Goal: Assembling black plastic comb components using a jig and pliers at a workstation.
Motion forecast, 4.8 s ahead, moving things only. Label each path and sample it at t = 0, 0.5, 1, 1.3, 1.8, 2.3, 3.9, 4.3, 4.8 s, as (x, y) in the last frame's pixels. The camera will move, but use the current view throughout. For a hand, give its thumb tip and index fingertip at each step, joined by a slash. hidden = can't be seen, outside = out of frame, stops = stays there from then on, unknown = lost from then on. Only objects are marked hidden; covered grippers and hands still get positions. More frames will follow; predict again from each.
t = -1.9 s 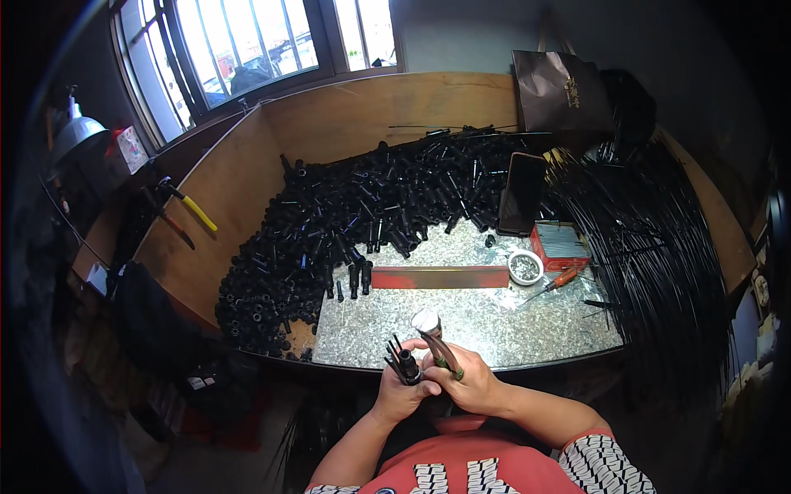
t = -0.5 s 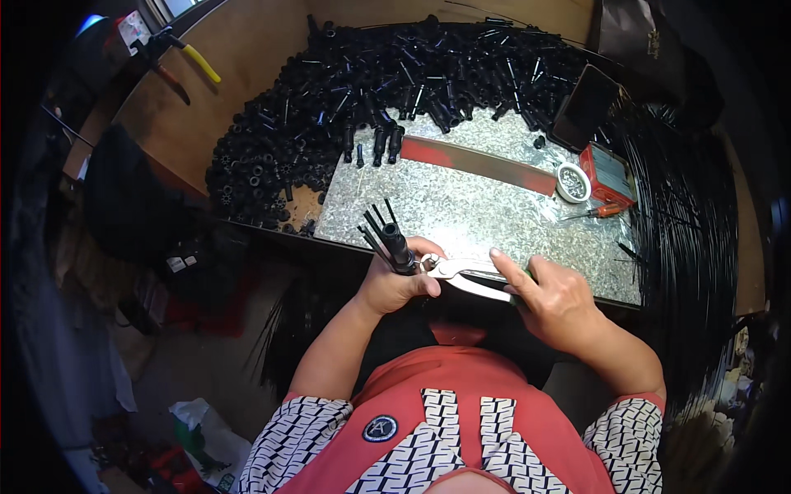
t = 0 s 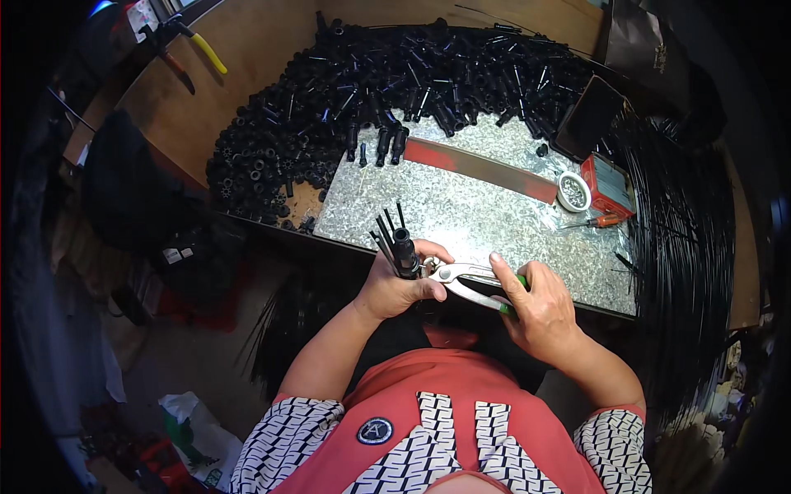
green-handled pliers: (480, 282) (486, 286) (483, 286) (473, 288) (481, 300) (474, 288) (546, 276) stops
bundle of black ribs with tubular runner: (404, 259) (416, 260) (405, 263) (396, 258) (395, 271) (386, 258) (489, 296) (495, 312) (527, 278)
left hand: (443, 301)/(446, 261) (461, 301)/(451, 266) (453, 301)/(444, 267) (441, 301)/(438, 260) (439, 317)/(440, 276) (429, 284)/(427, 243) (538, 206)/(511, 138) (551, 235)/(552, 226) (542, 206)/(535, 198)
right hand: (505, 303)/(493, 258) (524, 303)/(505, 260) (519, 304)/(500, 263) (509, 312)/(491, 263) (523, 319)/(501, 279) (499, 326)/(495, 268) (454, 328)/(470, 323) (484, 334)/(482, 298) (510, 254)/(513, 239)

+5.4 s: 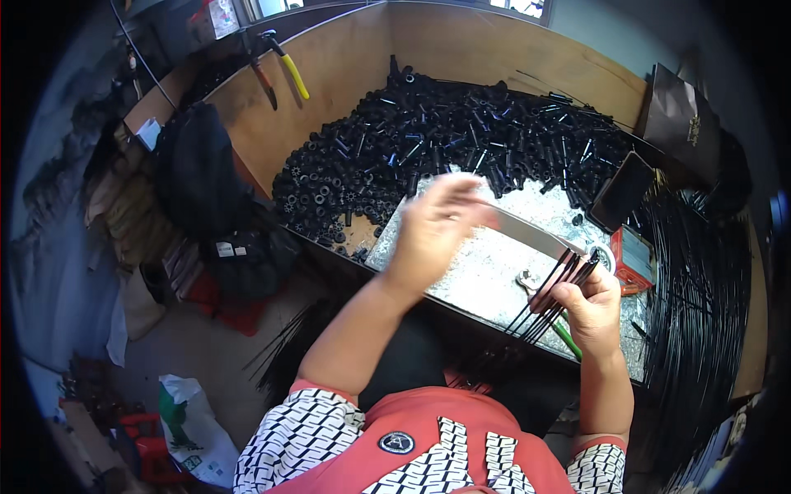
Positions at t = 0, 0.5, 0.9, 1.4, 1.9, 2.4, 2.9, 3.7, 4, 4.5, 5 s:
bundle of black ribs with tubular runner: (529, 325) (537, 319) (532, 318) (528, 314) (527, 312) (532, 310) (531, 311) (532, 322) (532, 321) (522, 306) (514, 306)
round black plastic cap: hidden hidden (410, 188) (529, 209) (529, 211) (536, 222) (539, 225) (534, 244) (536, 243) (525, 221) (501, 228)
left hand: (474, 205)/(477, 187) (372, 234)/(372, 226) (403, 197)/(408, 181) (522, 231)/(533, 194) (520, 224)/(532, 195) (526, 238)/(542, 212) (530, 239)/(542, 221) (531, 251)/(550, 227) (538, 245)/(557, 212) (532, 246)/(534, 206) (520, 260)/(524, 225)
right hand: (555, 286)/(553, 281) (562, 271)/(561, 272) (545, 274)/(548, 276) (531, 273)/(535, 274) (528, 267)/(534, 273) (527, 265)/(529, 267) (528, 264)/(526, 258) (524, 284)/(515, 281) (521, 284)/(517, 283) (517, 271)/(527, 274) (500, 269)/(511, 271)

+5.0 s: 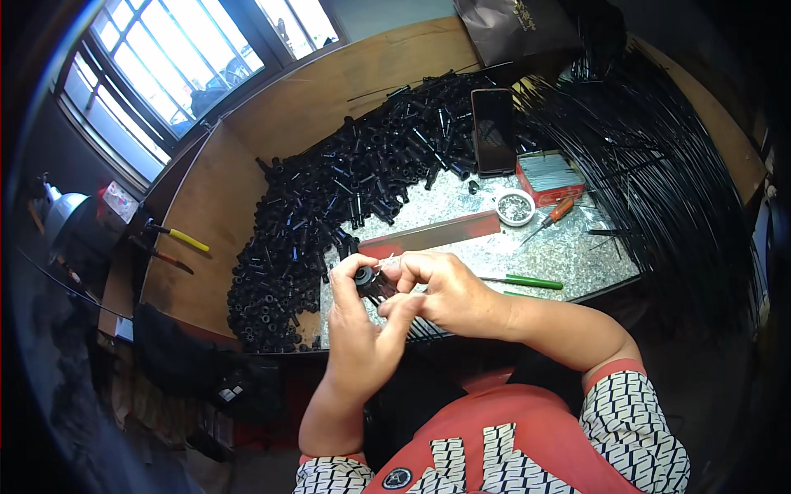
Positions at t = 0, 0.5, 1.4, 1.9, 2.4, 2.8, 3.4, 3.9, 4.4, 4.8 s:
green-handled pliers: (501, 285) (501, 285) (488, 282) (472, 298) (456, 307) (455, 322) (473, 368) (478, 361) (466, 349) (464, 350)
bundle of black ribs with tubular runner: (418, 326) (392, 334) (392, 343) (394, 350) (397, 351) (400, 350) (406, 360) (411, 356) (416, 354) (407, 356)
round black plastic cap: (363, 275) (341, 305) (387, 339) (390, 345) (393, 344) (396, 345) (403, 357) (408, 353) (412, 352) (403, 353)
left hand: (395, 288)/(375, 262) (365, 286)/(348, 283) (407, 330)/(381, 302) (410, 335)/(389, 310) (443, 351)/(387, 306) (442, 338)/(405, 319) (440, 379)/(428, 347) (449, 384)/(433, 346) (460, 375)/(436, 336) (441, 370)/(427, 329)
right hand: (388, 304)/(404, 297) (415, 339)/(419, 310) (514, 297)/(523, 285) (503, 304)/(516, 288) (491, 291)/(483, 270) (492, 310)/(505, 299) (513, 400)/(499, 366) (518, 386)/(514, 366) (526, 354)/(487, 335) (488, 366)/(499, 347)

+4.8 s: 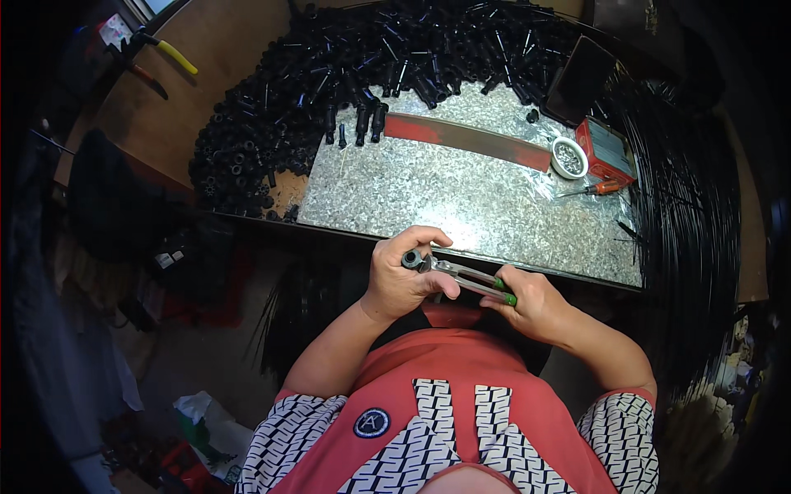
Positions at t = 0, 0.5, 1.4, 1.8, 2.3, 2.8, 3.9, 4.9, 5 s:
green-handled pliers: (472, 279) (552, 145) (533, 134) (528, 140) (531, 154) (450, 261) (466, 207) (469, 268) (470, 267)
bundle of black ribs with tubular runner: (414, 264) (407, 272) (416, 275) (414, 275) (419, 264) (434, 276) (410, 273) (398, 257) (400, 258)
round black plastic cap: (410, 259) (407, 267) (415, 270) (413, 270) (419, 259) (433, 273) (409, 268) (395, 252) (397, 253)
left hand: (458, 297)/(443, 240) (455, 299)/(435, 234) (467, 309)/(443, 228) (467, 305)/(439, 227) (476, 297)/(434, 207) (483, 317)/(463, 247) (457, 311)/(421, 215) (456, 280)/(411, 205) (459, 278)/(414, 206)
right hand: (484, 306)/(502, 289) (567, 181)/(572, 173) (566, 155)/(565, 154) (561, 158)/(564, 156) (511, 195)/(511, 194) (451, 289)/(456, 262) (440, 284)/(459, 257) (505, 283)/(498, 235) (509, 279)/(500, 237)

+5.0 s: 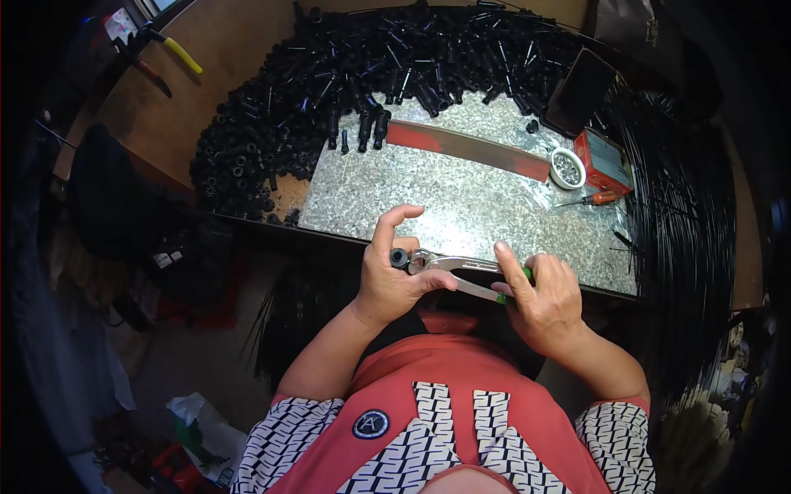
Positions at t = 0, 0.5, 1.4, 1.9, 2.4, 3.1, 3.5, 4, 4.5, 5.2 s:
green-handled pliers: (470, 274) (470, 275) (499, 245) (549, 221) stops
bundle of thin black ribs: hidden hidden hidden hidden hidden (707, 240) (721, 222) (757, 217) hidden (692, 97)
left hand: (460, 285)/(416, 212) (456, 288)/(410, 205) (321, 275)/(305, 173) unknown
right hand: (508, 286)/(500, 245) (509, 299)/(497, 244) (510, 287)/(519, 234) (672, 230)/(680, 206) (709, 250)/(717, 239) (704, 234)/(712, 235) (722, 227)/(725, 230) (757, 227)/(761, 237) (765, 181)/(768, 203) (704, 109)/(704, 121)

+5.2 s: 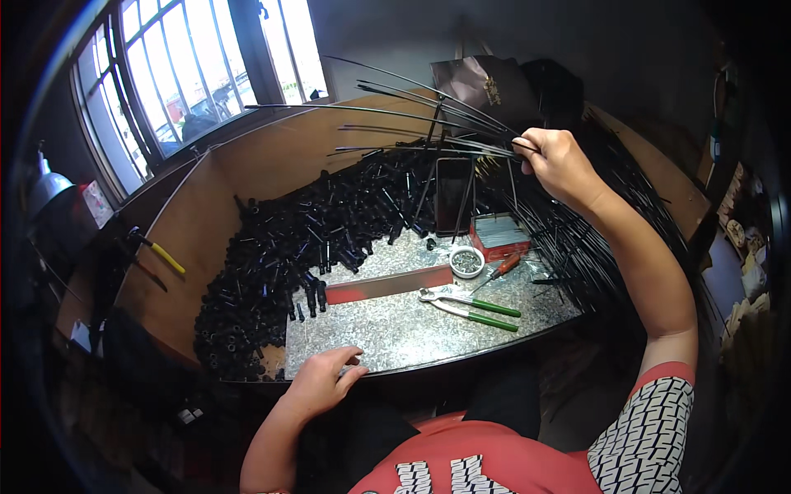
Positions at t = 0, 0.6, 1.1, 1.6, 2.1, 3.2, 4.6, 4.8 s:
bundle of thin black ribs: (507, 143) (473, 169) (378, 265) (372, 293) (356, 304) (401, 292) (410, 355) (419, 350)
left hand: (362, 369)/(358, 352) (365, 347)/(340, 300) (370, 254)/(347, 236) (341, 251)/(337, 244) (344, 266)/(338, 245) (423, 281)/(415, 247) (429, 390)/(430, 339) (425, 384)/(429, 338)
right hand: (520, 142)/(528, 150) (481, 179)/(496, 186) (413, 286)/(390, 257) (453, 357)/(446, 329) (616, 223)/(620, 226) (468, 283)/(468, 288) (432, 392)/(428, 386) (443, 395)/(443, 390)

